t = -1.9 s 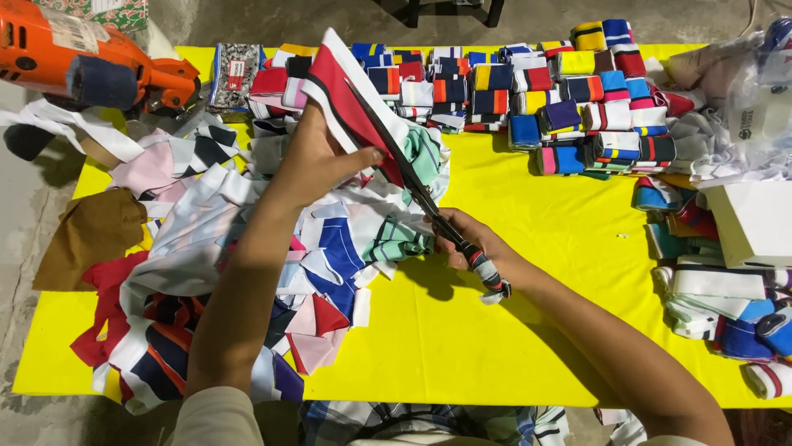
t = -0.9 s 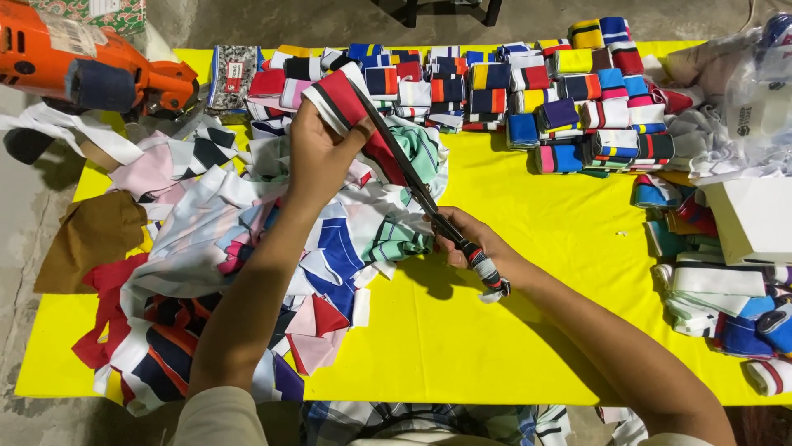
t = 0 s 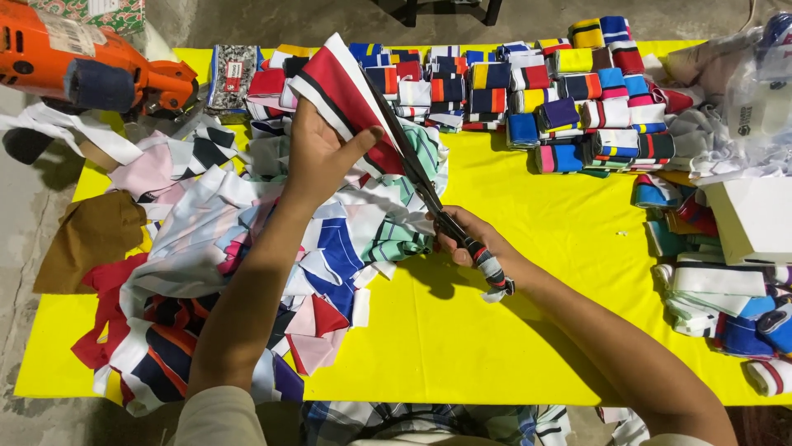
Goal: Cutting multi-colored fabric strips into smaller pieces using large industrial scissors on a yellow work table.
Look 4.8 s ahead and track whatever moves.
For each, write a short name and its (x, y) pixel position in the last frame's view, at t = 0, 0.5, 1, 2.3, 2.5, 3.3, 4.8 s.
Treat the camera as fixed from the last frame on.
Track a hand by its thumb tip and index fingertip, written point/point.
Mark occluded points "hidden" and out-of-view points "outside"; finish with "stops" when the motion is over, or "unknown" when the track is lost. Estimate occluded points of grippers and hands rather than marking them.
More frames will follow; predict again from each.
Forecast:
large black scissors with cloth-wrapped handle: (428, 196) (425, 196) (423, 204) stops
red, white and black striped fabric strip: (350, 105) (343, 100) (352, 104) (357, 128) (364, 129) (364, 138) (371, 128)
left hand: (377, 130)/(346, 79) (378, 133)/(340, 76) (383, 149)/(349, 88) (361, 142)/(368, 138) (349, 117)/(364, 106) (352, 117)/(312, 87) (359, 108)/(343, 106)
right hand: (446, 253)/(426, 217) (444, 262)/(423, 218) (436, 272)/(420, 221) (433, 274)/(417, 220) (435, 272)/(419, 220) stops

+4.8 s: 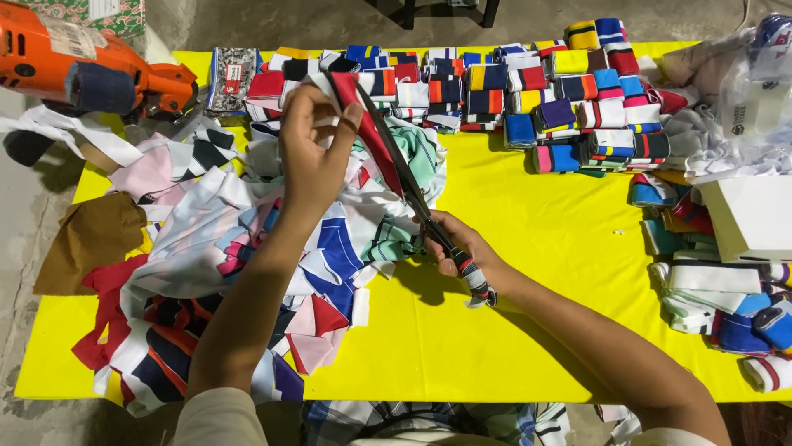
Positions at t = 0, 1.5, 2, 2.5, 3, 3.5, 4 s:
large black scissors with cloth-wrapped handle: (417, 203) (407, 207) (405, 207) (419, 202) (421, 199) (434, 193) (435, 202)
red, white and black striped fabric strip: (368, 128) (338, 136) (335, 138) (361, 126) (369, 128) (388, 115) (380, 122)
left hand: (355, 108)/(339, 105) (298, 110)/(323, 118) (306, 135)/(302, 108) (379, 135)/(343, 99) (391, 144)/(356, 97) (401, 125)/(364, 82) (396, 124)/(379, 106)
right hand: (432, 265)/(416, 219) (433, 273)/(413, 224) (432, 277)/(411, 225) (439, 270)/(417, 223) (440, 266)/(419, 221) (446, 250)/(421, 216) (451, 261)/(429, 226)

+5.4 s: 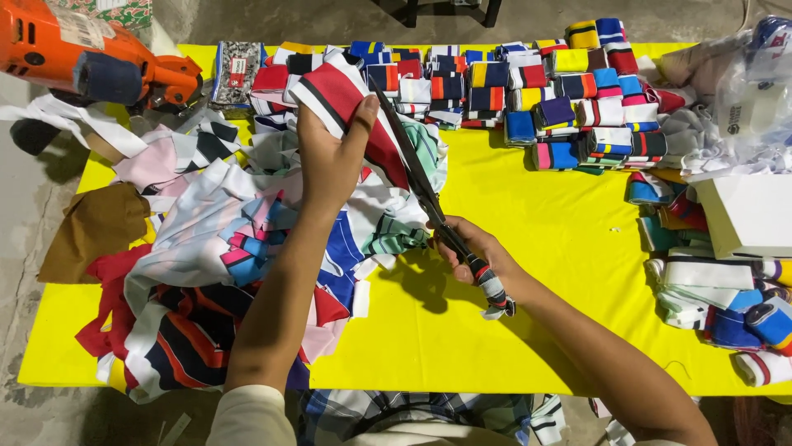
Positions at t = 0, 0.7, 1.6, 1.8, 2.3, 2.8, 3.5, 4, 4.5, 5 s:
large black scissors with cloth-wrapped handle: (429, 203) (437, 202) (439, 199) (441, 199) (444, 201) (443, 202) (444, 202) (443, 204) (432, 203) (451, 191)
red, white and black striped fabric strip: (356, 118) (380, 113) (383, 107) (383, 105) (389, 108) (384, 107) (382, 108) (380, 109) (312, 68) (324, 105)
left hand: (372, 103)/(343, 85) (403, 121)/(365, 78) (411, 147)/(380, 73) (411, 147)/(375, 65) (423, 167)/(385, 78) (423, 171)/(384, 80) (420, 164)/(387, 79) (419, 166)/(386, 82) (344, 99)/(286, 36) (341, 102)/(303, 70)
right hand: (451, 268)/(429, 228) (454, 263)/(434, 227) (459, 265)/(440, 239) (459, 266)/(435, 226) (455, 274)/(435, 224) (456, 270)/(435, 224) (452, 263)/(440, 231) (456, 271)/(442, 233) (454, 274)/(428, 231) (454, 253)/(440, 213)

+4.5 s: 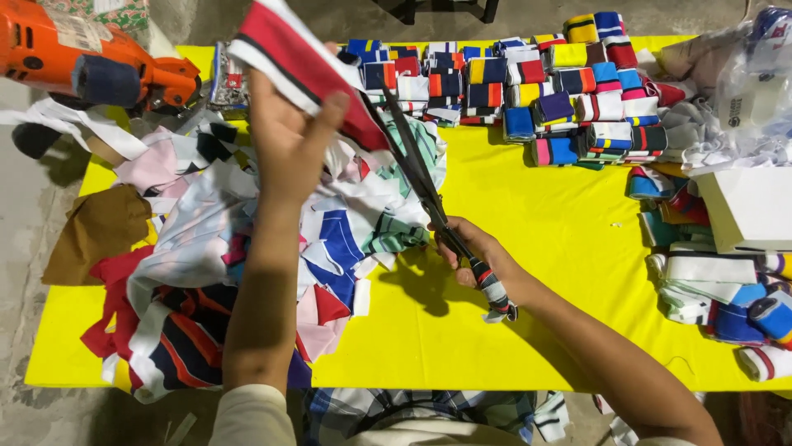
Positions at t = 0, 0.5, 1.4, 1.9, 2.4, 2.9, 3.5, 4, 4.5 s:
large black scissors with cloth-wrapped handle: (431, 203) (450, 191) (427, 201) (429, 202) (431, 201) (430, 204) (415, 206) (424, 203) (431, 201)
red, white and black striped fabric strip: (309, 72) (323, 108) (358, 148) (363, 148) (361, 148) (341, 119) (303, 109) (343, 122) (371, 133)
left hand: (341, 101)/(283, 40) (339, 104)/(301, 74) (365, 139)/(356, 129) (369, 153)/(361, 136) (372, 134)/(352, 152) (352, 123)/(340, 109) (318, 105)/(296, 82) (365, 140)/(348, 120) (406, 173)/(387, 116)
right hand: (453, 273)/(428, 231) (453, 252)/(440, 213) (442, 270)/(432, 219) (444, 267)/(433, 219) (445, 268)/(434, 220) (444, 267)/(431, 220) (442, 270)/(424, 227) (444, 267)/(428, 220) (447, 265)/(432, 219)

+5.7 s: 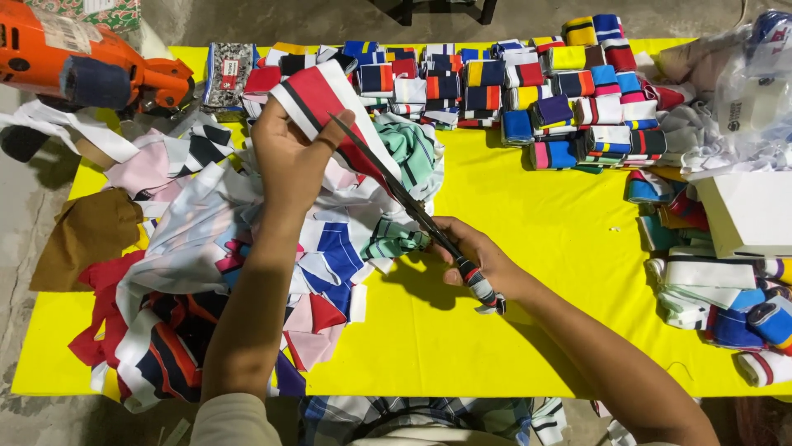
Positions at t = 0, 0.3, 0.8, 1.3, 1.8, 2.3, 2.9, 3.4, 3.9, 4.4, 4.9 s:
red, white and black striped fabric strip: (340, 124) (359, 127) (364, 122) (366, 127) (368, 121) (367, 122) (365, 122) (356, 119) (352, 118) stops
left hand: (352, 118)/(328, 99) (382, 139)/(352, 107) (362, 131)/(346, 87) (368, 134)/(354, 99) (395, 152)/(360, 90) (394, 159)/(362, 97) (390, 161)/(357, 99) (389, 152)/(355, 89) (386, 154)/(356, 95) stops
right hand: (439, 274)/(421, 223) (441, 272)/(423, 224) (444, 267)/(427, 223) (444, 269)/(426, 222) (451, 276)/(429, 233) (446, 278)/(431, 234) (442, 278)/(430, 236) (440, 276)/(427, 235) (438, 275)/(427, 238) stops

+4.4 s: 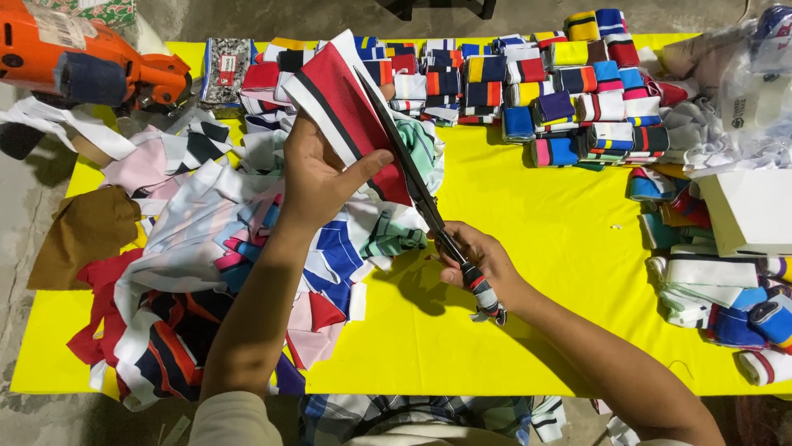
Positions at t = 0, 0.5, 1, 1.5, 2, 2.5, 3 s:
large black scissors with cloth-wrapped handle: (426, 208) (427, 209) (428, 209) (428, 210) (429, 210) (428, 207) (447, 201)
red, white and black striped fabric strip: (353, 114) (351, 114) (352, 114) (354, 118) (356, 119) (355, 119) (273, 83)
left hand: (388, 153)/(354, 91) (389, 156)/(354, 91) (388, 165)/(355, 101) (392, 170)/(362, 104) (395, 170)/(364, 99) (389, 165)/(374, 108) (316, 115)/(256, 39)
right hand: (439, 273)/(429, 235) (438, 274)/(428, 240) (437, 271)/(431, 239) (437, 269)/(430, 239) (437, 268)/(430, 238) (436, 271)/(432, 240) (480, 258)/(468, 197)

